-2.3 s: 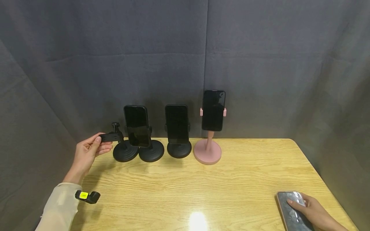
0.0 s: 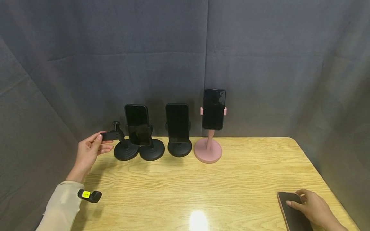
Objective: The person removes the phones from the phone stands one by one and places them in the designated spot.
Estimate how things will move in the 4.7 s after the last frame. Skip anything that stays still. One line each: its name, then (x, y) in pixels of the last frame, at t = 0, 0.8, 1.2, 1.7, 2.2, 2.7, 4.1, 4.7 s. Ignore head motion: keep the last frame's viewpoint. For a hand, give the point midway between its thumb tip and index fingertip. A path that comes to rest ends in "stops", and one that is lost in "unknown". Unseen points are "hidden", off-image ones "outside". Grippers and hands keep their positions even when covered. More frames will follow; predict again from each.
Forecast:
left hand: (111, 133) (105, 136) (106, 139) (112, 146) (117, 149) (119, 149) (128, 144) (132, 140)
right hand: (285, 193) (287, 189) (290, 184) (283, 182) (274, 181) (265, 182) (216, 175) (196, 172)

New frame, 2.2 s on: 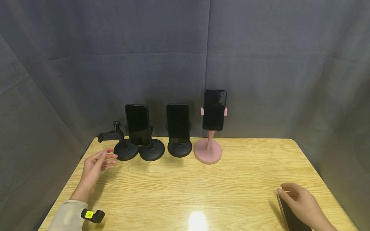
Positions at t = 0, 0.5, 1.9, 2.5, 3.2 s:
left hand: (116, 149) (119, 149) (128, 144) (132, 140) (134, 137)
right hand: (274, 183) (265, 183) (216, 176) (196, 173) (172, 163)

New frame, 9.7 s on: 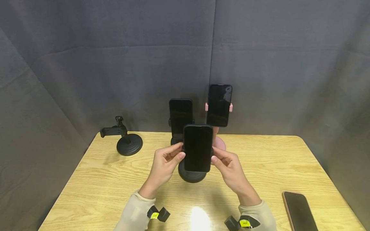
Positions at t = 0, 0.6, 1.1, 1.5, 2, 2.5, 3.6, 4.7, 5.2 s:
right hand: (206, 149) (206, 151) (206, 150) (206, 151) (206, 151) (207, 149) (200, 137) stops

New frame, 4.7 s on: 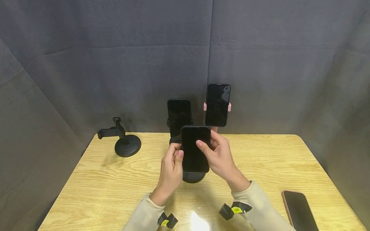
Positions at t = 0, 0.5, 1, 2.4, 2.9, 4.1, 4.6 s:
phone in a black case: (195, 149) (196, 148) (197, 148) (196, 143) (197, 142) (197, 138) (198, 136)
right hand: (196, 138) (197, 136) (197, 135) (197, 130) (197, 129) (196, 124) (197, 122)

